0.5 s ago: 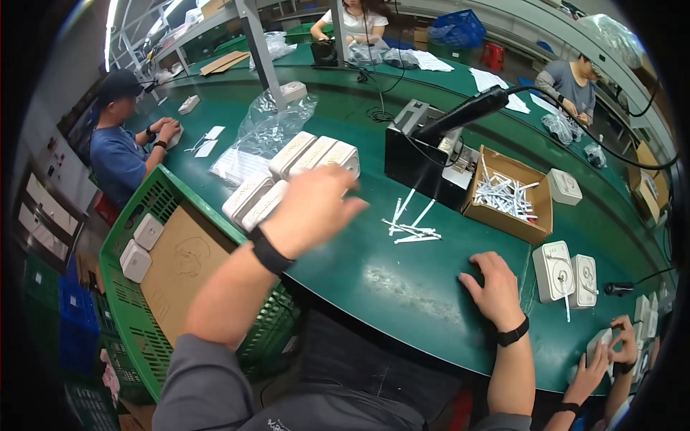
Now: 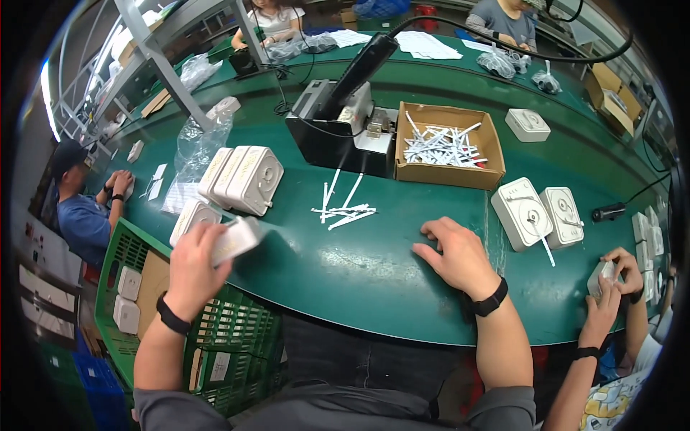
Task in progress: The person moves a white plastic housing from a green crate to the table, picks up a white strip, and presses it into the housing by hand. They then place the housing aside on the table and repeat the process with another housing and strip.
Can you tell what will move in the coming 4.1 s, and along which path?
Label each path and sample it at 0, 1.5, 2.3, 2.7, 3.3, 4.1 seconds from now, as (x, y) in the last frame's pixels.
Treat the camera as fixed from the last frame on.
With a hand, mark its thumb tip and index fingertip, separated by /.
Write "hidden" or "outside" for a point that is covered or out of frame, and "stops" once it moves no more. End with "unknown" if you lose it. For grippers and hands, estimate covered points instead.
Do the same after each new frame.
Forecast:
white plastic record-player housing: (235, 240) (388, 259) (388, 259) (388, 259) (393, 259) (369, 276)
thin white strip: (332, 186) (334, 192) (451, 236) (439, 213) (420, 224) (399, 254)
left hand: (229, 261)/(222, 229) (326, 196)/(328, 184) (393, 237)/(395, 225) (369, 257)/(375, 244) (377, 244)/(375, 241) (361, 258)/(364, 250)
right hand: (420, 248)/(428, 231) (440, 219)/(446, 213) (461, 207)/(450, 207) (439, 216)/(432, 216) (423, 225)/(424, 219) (405, 258)/(402, 255)

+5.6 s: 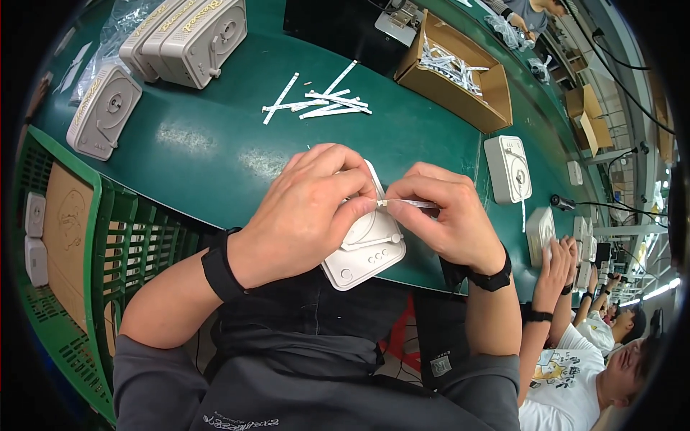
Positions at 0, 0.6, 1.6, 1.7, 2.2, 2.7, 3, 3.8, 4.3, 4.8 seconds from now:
thin white strip: (411, 203) (413, 213) (396, 211) (407, 208) (399, 205) (391, 215) (389, 214) stops
left hand: (366, 204)/(358, 200) (370, 211)/(366, 206) (364, 207)/(359, 205) (363, 207)/(358, 205) (365, 207)/(360, 203) (363, 216)/(358, 211) (361, 216)/(357, 214) (363, 214)/(356, 211) (363, 212)/(357, 210) (306, 192)/(306, 182)
right hand: (394, 208)/(391, 200) (395, 218)/(392, 210) (393, 211)/(391, 202) (393, 209)/(392, 200) (389, 213)/(387, 204) (393, 222)/(390, 214) (392, 220)/(390, 216) (384, 225)/(382, 222) (379, 223)/(378, 218) (404, 213)/(424, 188)

